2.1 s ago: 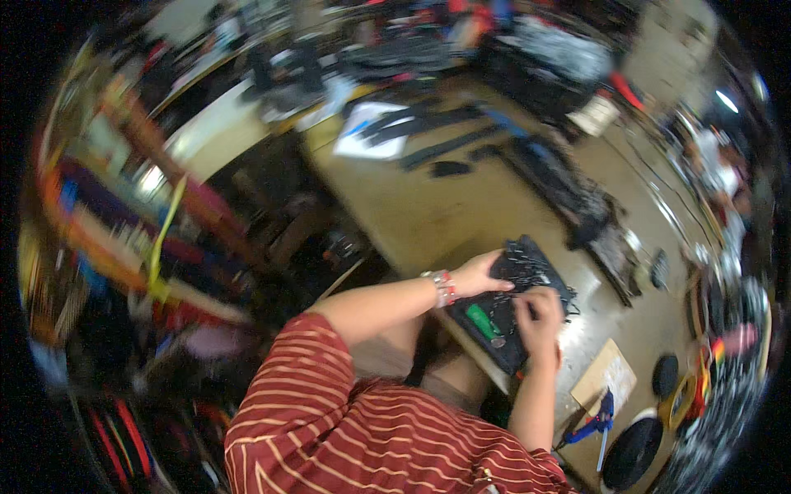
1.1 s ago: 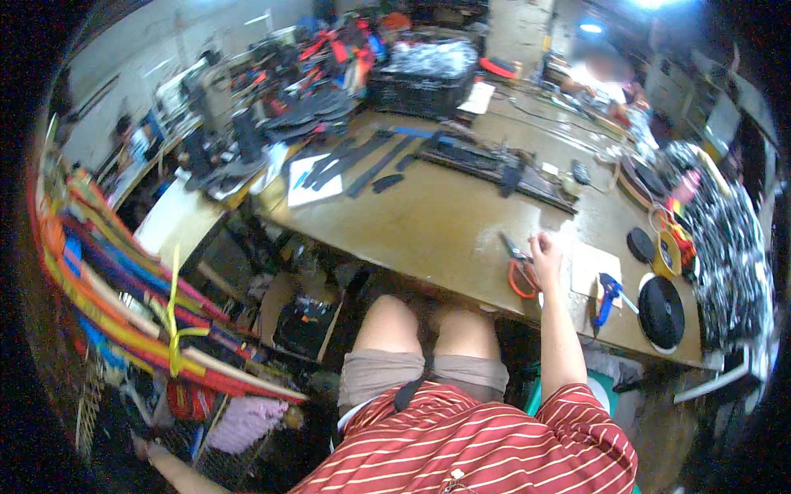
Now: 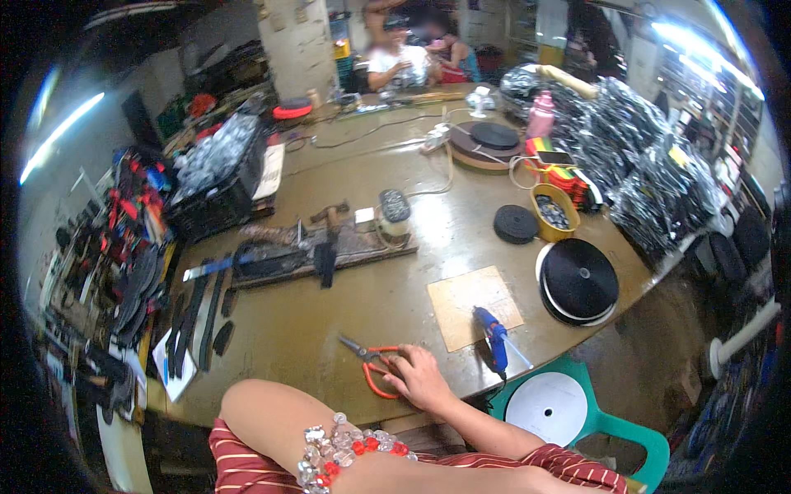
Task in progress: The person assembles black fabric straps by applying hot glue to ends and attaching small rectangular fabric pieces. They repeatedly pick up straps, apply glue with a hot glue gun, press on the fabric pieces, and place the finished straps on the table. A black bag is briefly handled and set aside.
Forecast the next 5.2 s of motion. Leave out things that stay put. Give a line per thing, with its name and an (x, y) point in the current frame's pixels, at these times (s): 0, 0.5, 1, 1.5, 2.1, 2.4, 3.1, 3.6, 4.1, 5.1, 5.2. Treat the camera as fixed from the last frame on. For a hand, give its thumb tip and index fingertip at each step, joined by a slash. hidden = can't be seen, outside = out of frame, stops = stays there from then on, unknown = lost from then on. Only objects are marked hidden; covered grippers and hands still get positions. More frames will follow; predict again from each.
orange-handled scissors: (376, 363) (376, 363) (376, 363) (376, 363) (376, 363) (378, 359) (443, 244) (446, 251) stops
right hand: (386, 379)/(391, 357) (396, 355)/(403, 344) (414, 350)/(416, 343) (426, 355)/(424, 351) (406, 366)/(414, 356) (386, 375)/(396, 361) (429, 256)/(456, 237) (392, 290)/(397, 269) (396, 295)/(401, 286) (409, 289)/(411, 282) (409, 289)/(411, 282)

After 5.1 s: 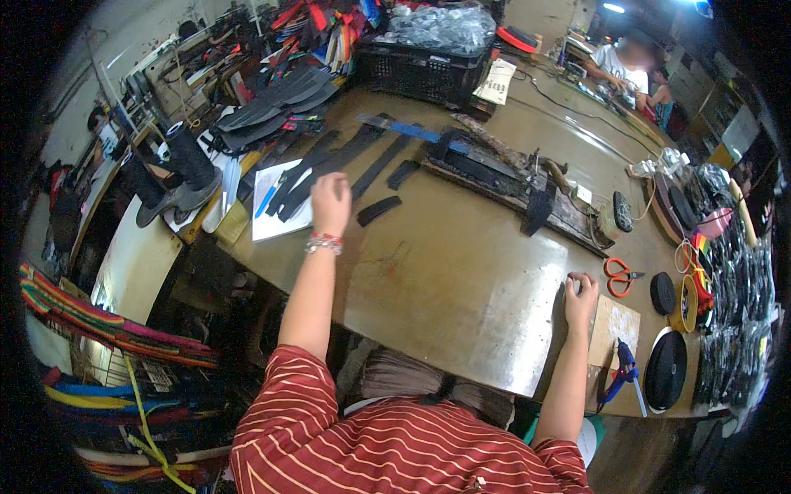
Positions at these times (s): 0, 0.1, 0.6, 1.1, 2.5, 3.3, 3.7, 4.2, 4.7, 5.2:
long black fabric strap: hidden hidden hidden hidden (263, 163) (494, 293) (486, 315) (490, 309) (488, 307) (501, 286)
long black fabric strap: hidden hidden hidden hidden hidden (493, 305) (481, 330) (487, 323) (482, 307) (482, 307)
left hand: (349, 186)/(348, 183) (339, 192)/(334, 187) (340, 215)/(333, 209) (319, 196)/(317, 195) (230, 178)/(228, 165) (444, 283)/(454, 276) (444, 294)/(455, 289) (450, 284)/(453, 277) (451, 270)/(450, 266) (457, 251)/(457, 246)
right hand: (570, 281)/(574, 276) (570, 281)/(574, 276) (568, 281)/(573, 276) (569, 280)/(573, 275) (554, 277)/(560, 273) (555, 280)/(560, 276) (556, 281)/(562, 278) (557, 280)/(562, 276) (556, 279)/(562, 275) (582, 283)/(582, 275)

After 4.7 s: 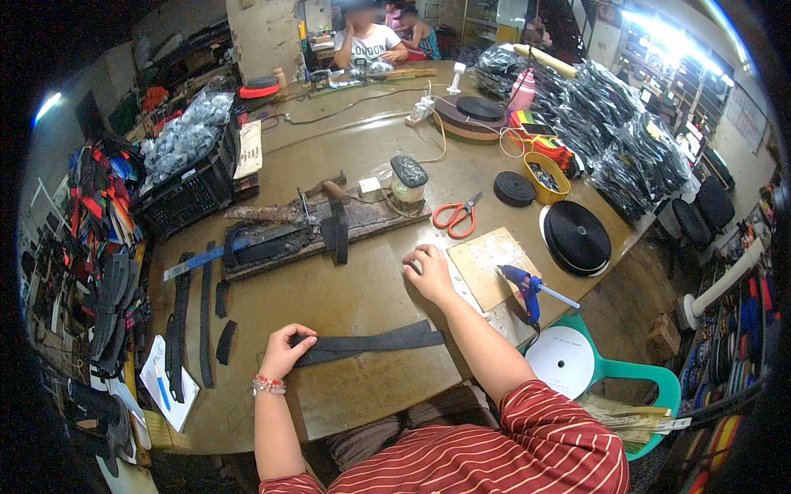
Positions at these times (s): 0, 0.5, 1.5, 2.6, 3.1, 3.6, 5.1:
blue hot glue gun: (524, 287) (524, 287) (524, 287) (524, 287) (524, 287) (524, 287) (435, 289)
long black fabric strap: (368, 341) (360, 318) (351, 322) stops
left hand: (314, 341)/(311, 338) (305, 323)/(302, 319) (284, 328)/(280, 325) (245, 305)/(244, 300) (264, 298)/(271, 299) (269, 305)/(271, 304) (379, 322)/(376, 318)
right hand: (405, 269)/(408, 261) (427, 253)/(423, 247) (428, 301)/(425, 295) (429, 302)/(425, 296) (430, 300)/(426, 292) (423, 306)/(421, 299) (430, 306)/(452, 295)

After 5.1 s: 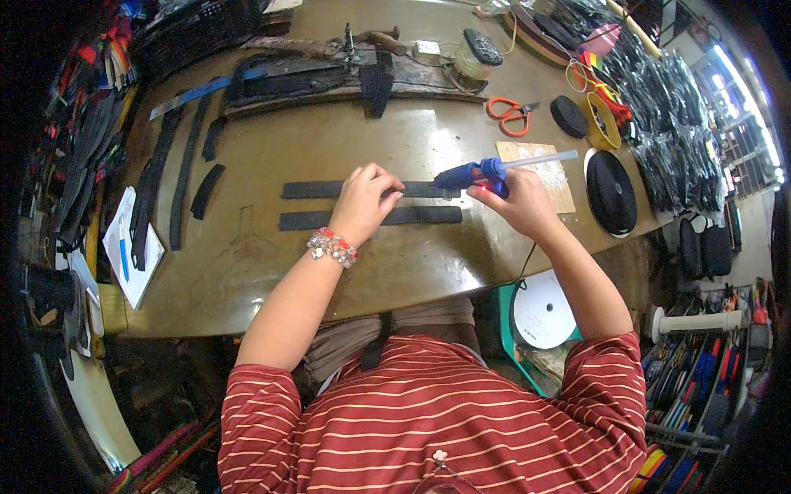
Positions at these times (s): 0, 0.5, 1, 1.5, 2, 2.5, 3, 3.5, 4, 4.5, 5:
blue hot glue gun: (480, 177) (469, 179) (490, 193) (474, 207) (543, 188) (571, 218) stops
small black rectangular fabric piece: (206, 191) (206, 191) (206, 191) (206, 191) (206, 191) (209, 183) (392, 153) (441, 175) (435, 190) stops
left hand: (398, 196)/(396, 190) (398, 196)/(396, 190) (399, 196)/(395, 189) (402, 203)/(395, 189) (404, 187)/(399, 181) (211, 198)/(199, 192) (362, 166)/(360, 146) (404, 184)/(409, 172) (387, 207)/(395, 202) (397, 205)/(406, 198) (416, 201)/(420, 192)
right hand: (469, 194)/(491, 191) (459, 196)/(479, 185) (484, 210)/(501, 193) (468, 226)/(490, 213) (540, 202)/(547, 193) (570, 249)/(580, 248) (452, 183)/(457, 168) (442, 188)/(444, 176) (438, 202)/(438, 192) (441, 201)/(440, 191) (461, 201)/(458, 191)

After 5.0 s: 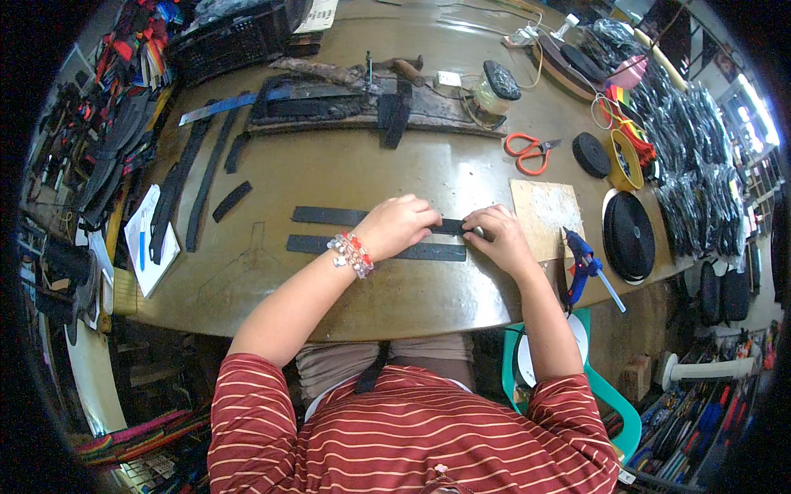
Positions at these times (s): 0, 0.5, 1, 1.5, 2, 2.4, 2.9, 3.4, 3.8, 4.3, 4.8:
small black rectangular fabric piece: (231, 200) (231, 200) (239, 198) (230, 196) (227, 197) (232, 199) (227, 198) (217, 198) (211, 200) (228, 200) (240, 193)
wooden drawer: hidden hidden hidden hidden (621, 290) (617, 317) (619, 319) (616, 321) (615, 325) (619, 323) (635, 283)
left hand: (425, 235)/(429, 226) (331, 199)/(334, 186) (222, 214)/(215, 198) (217, 214)/(209, 212) (214, 214)/(209, 214) (216, 214)/(210, 213) (210, 211)/(205, 208) (203, 211)/(197, 207) (199, 213)/(193, 209) (211, 216)/(206, 211) (226, 213)/(226, 206)
right hand: (470, 238)/(469, 228) (502, 236)/(491, 220) (469, 284)/(466, 274) (601, 300)/(599, 296) (599, 302)/(586, 292) (594, 353)/(585, 342) (627, 345)/(630, 343) (630, 330)/(630, 323) (630, 332)/(631, 326) (632, 336)/(623, 348) (651, 279)/(635, 273)

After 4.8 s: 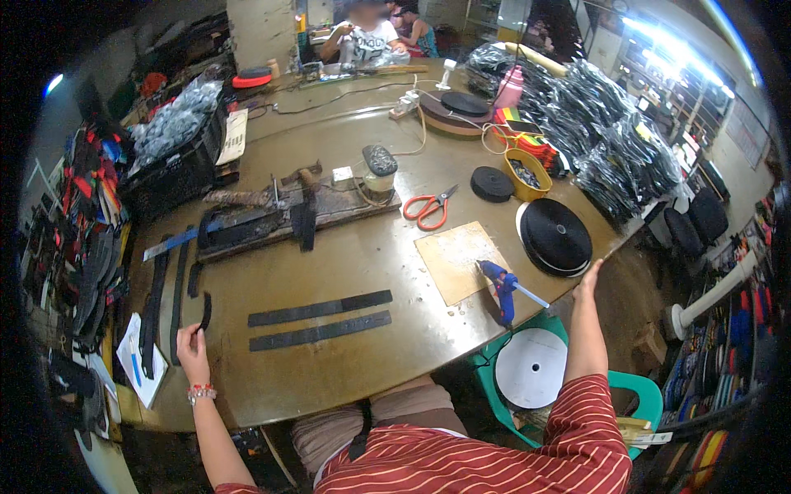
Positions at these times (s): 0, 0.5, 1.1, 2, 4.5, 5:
long black fabric strap: (321, 309) (321, 309) (321, 309) (321, 309) (276, 346) (219, 322)
long black fabric strap: (321, 332) (321, 332) (321, 332) (321, 332) (288, 342) (224, 321)
small black rectangular fabric piece: (366, 300) (366, 300) (366, 300) (366, 300) (265, 401) (208, 373)
small black rectangular fabric piece: (205, 312) (370, 316) (368, 320) (372, 323) hidden hidden
left hand: (198, 331)/(197, 325) (348, 322)/(352, 313) (338, 340)/(343, 331) (342, 346)/(347, 336) (295, 365)/(292, 356) (222, 336)/(225, 330)
right hand: (604, 260)/(588, 263) (398, 329)/(391, 313) (380, 327)/(377, 315) (381, 327)/(377, 316) unknown

